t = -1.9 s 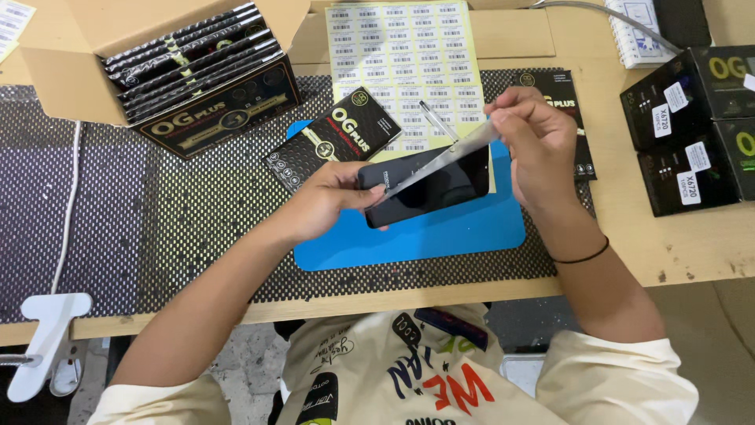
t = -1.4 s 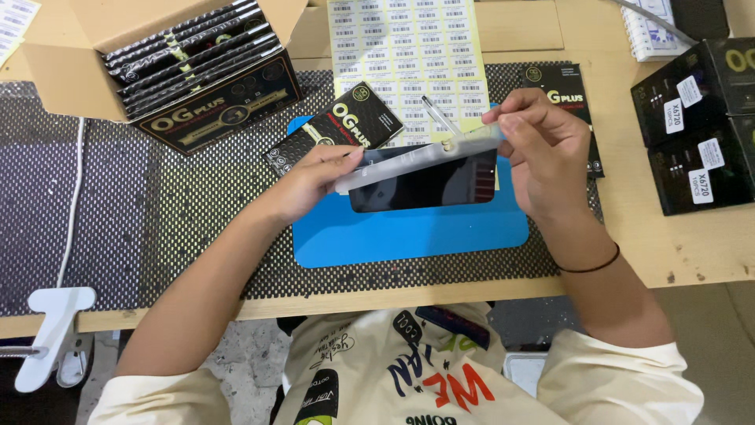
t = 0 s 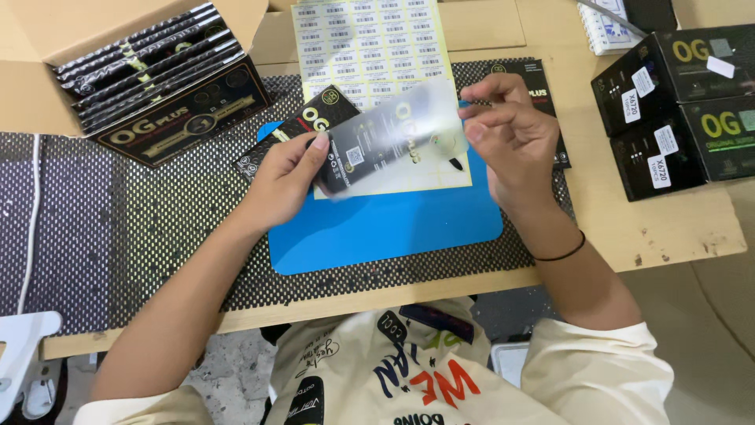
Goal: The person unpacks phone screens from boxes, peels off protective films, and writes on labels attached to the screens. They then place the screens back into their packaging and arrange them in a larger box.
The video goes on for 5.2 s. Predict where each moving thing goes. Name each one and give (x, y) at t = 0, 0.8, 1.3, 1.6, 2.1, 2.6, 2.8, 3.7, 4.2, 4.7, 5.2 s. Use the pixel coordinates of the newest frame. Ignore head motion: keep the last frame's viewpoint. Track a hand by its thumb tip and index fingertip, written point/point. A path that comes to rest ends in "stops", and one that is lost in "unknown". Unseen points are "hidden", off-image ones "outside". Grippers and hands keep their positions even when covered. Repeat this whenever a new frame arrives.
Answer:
phone screen with orange flex cable: (372, 148) (380, 126) (381, 119) (380, 115) (386, 130) (400, 186) (393, 203) (387, 153) (417, 121) (420, 118) (413, 117)
clear printed protective film: (389, 139) (380, 126) (381, 119) (380, 115) (386, 130) hidden hidden hidden hidden hidden hidden
left hand: (323, 138)/(324, 175) (329, 147)/(359, 152) (340, 156)/(364, 141) (336, 157)/(357, 136) (315, 150)/(346, 146) (344, 163)/(374, 165) (355, 189)/(392, 208) (385, 216)/(394, 175) (393, 220)/(405, 204) (370, 208)/(397, 221) (379, 208)/(396, 193)
right hand: (467, 123)/(469, 126) (372, 204)/(352, 172) (396, 171)/(372, 150) (426, 136)/(406, 111) (458, 104)/(471, 67) (430, 179)/(444, 161) (409, 181)/(429, 169) (392, 195)/(392, 191) (415, 185)/(414, 176) (423, 182)/(419, 167) (412, 178)/(410, 168)

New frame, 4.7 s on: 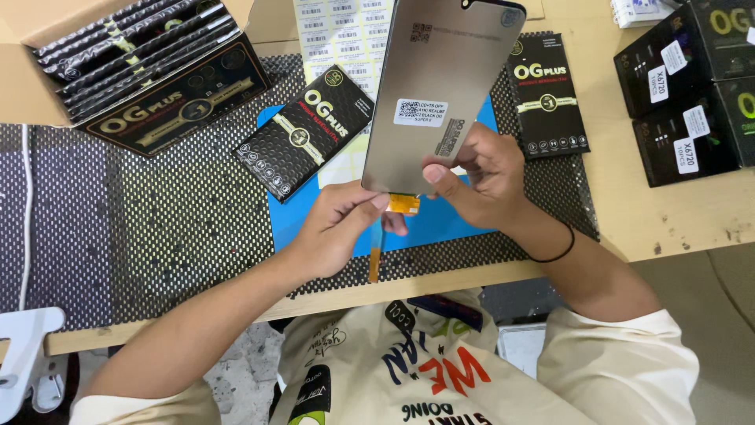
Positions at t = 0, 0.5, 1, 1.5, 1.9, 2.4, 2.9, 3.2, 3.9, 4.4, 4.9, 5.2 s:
phone screen with orange flex cable: (434, 100) (426, 98) (414, 89) (477, 53) (497, 29) (463, 50) (447, 65) (429, 72) (372, 170) (369, 153) (363, 130) (352, 133)
left hand: (380, 199)/(409, 212) (390, 198)/(408, 183) (399, 191)/(402, 177) (387, 187)/(406, 187) (407, 221)/(408, 189) (413, 250)/(412, 239) (409, 248)/(407, 237) (408, 247)/(405, 231) (379, 195)/(396, 198) (384, 196)/(399, 199) (330, 150)/(309, 86) (321, 136)/(341, 140)
right hand: (438, 170)/(433, 154) (425, 166)/(422, 155) (410, 157)/(407, 147) (481, 108)/(477, 101) (505, 67)/(495, 66) (474, 85)/(468, 89) (459, 94)/(456, 90) (445, 109)/(441, 103) (405, 162)/(397, 195) (404, 162)/(403, 185) (400, 173)/(406, 180) (395, 166)/(398, 151)

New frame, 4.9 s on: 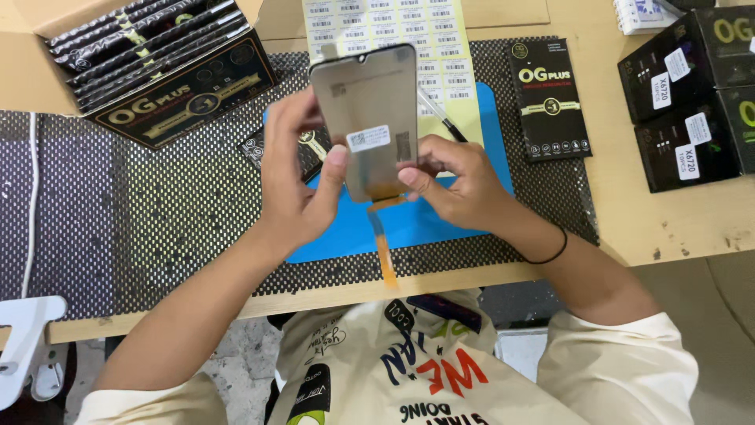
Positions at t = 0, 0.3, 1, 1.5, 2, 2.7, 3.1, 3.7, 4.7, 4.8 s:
phone screen with orange flex cable: (369, 128) (358, 131) (364, 145) (367, 146) (365, 144) (369, 146) stops
left hand: (337, 146)/(318, 82) (326, 133)/(346, 137) (344, 137)/(361, 140) (349, 136)/(369, 142) (346, 135)/(366, 141) (348, 138)/(363, 142) (347, 139)/(362, 146) (348, 138)/(360, 146) (345, 136)/(365, 146) (346, 137)/(366, 146)
right hand: (404, 171)/(409, 179) (400, 164)/(403, 150) (465, 83)/(451, 86) (459, 79)/(451, 87) (468, 79)/(446, 86) (467, 80)/(458, 86) (464, 78)/(447, 88) (466, 79)/(445, 73) (470, 90)/(449, 66) (463, 90)/(451, 85)

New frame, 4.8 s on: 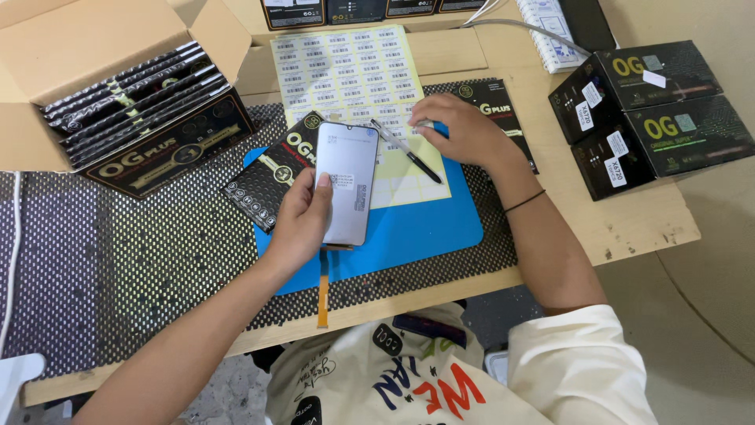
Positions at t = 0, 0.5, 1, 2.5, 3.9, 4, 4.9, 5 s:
phone screen with orange flex cable: (346, 184) (348, 186) (346, 185) (365, 213) (359, 229) (352, 223) (361, 204) (361, 207)
clear pen with black grip: (407, 151) (407, 151) (407, 151) (407, 151) (407, 151) (407, 151) (423, 139) (435, 167)
small white barcode sticker: (422, 123) (425, 120) (416, 152) (370, 200) (359, 207) (353, 199) (347, 186) (346, 189)
left hand: (323, 176)/(342, 183) (324, 179)/(342, 186) (322, 180)/(340, 190) (349, 204)/(359, 224) (340, 186)/(369, 182) (329, 185)/(354, 182) (333, 190)/(341, 186) (348, 197)/(344, 188)
right hand: (423, 129)/(412, 126) (431, 115)/(427, 119) (412, 141)/(412, 138) (370, 183)/(370, 187) (385, 207)/(365, 157) (387, 194)/(369, 144) (408, 179)/(407, 159) (400, 183)/(408, 170)

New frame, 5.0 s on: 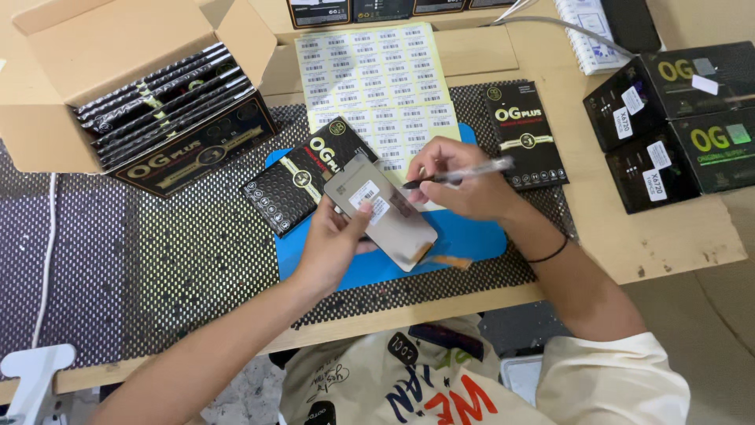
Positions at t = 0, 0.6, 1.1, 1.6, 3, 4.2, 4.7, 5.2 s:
phone screen with orange flex cable: (380, 213) (381, 212) (382, 214) (382, 214) (381, 213) (378, 216) (412, 172) (439, 112)
black OG Plus sleeve: (307, 175) (307, 175) (307, 175) (307, 175) (307, 175) (307, 175) (315, 168) (339, 198)
clear pen with black grip: (458, 175) (438, 187) (438, 189) (434, 191) (434, 194) (427, 195) stops
small white barcode sticker: (365, 194) (368, 200) (370, 201) (371, 202) (369, 201) (371, 188) (418, 145) (461, 94)
left hand: (367, 202)/(363, 192) (380, 212)/(370, 197) (382, 213)/(374, 198) (382, 213)/(374, 198) (379, 212)/(372, 197) (370, 201)/(367, 169) (345, 178)/(322, 119) (368, 217)/(345, 137)
right hand: (420, 190)/(430, 176) (383, 186)/(401, 189) (389, 176)/(407, 192) (386, 175)/(405, 193) (389, 172)/(407, 194) (414, 170)/(400, 142) (438, 143)/(440, 95) (484, 106)/(501, 76)

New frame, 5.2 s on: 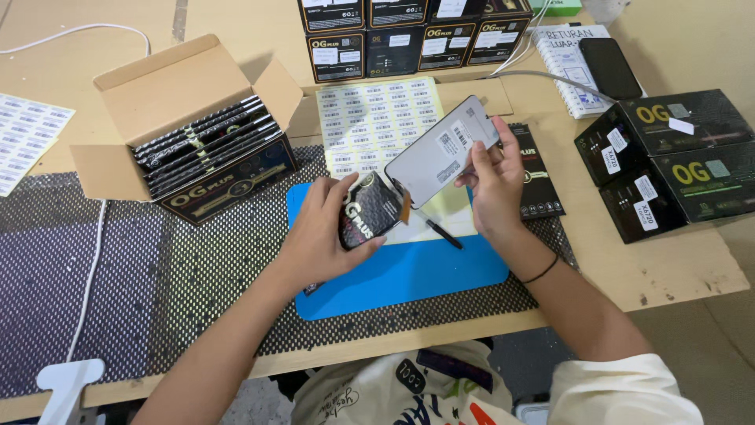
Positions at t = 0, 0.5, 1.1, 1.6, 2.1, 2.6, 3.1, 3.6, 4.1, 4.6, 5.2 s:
black OG Plus sleeve: (352, 227) (350, 223) (356, 214) (224, 166) (211, 143) hidden hidden hidden hidden hidden hidden
black OG Plus sleeve: (527, 171) (527, 171) (527, 171) (527, 171) (527, 171) (527, 171) (507, 171) (435, 204) (395, 206) (375, 211) (367, 217)
left hand: (378, 244)/(358, 174) (384, 240)/(358, 179) (376, 235)/(348, 171) (164, 182)/(148, 167) (251, 155)/(223, 132) (260, 156)/(234, 131) (345, 209)/(337, 188) (403, 271)/(385, 190) (360, 224)/(355, 173) (379, 245)/(353, 171) (359, 247)/(385, 191)
right hand: (481, 147)/(495, 122) (468, 153)/(483, 128) (399, 213)/(397, 187) (410, 200)/(402, 185) (412, 201)/(405, 194) (417, 193)/(412, 186) (482, 166)/(522, 139) (433, 215)/(450, 134) (424, 203)/(430, 159) (437, 192)/(419, 179) (414, 211)/(411, 207)

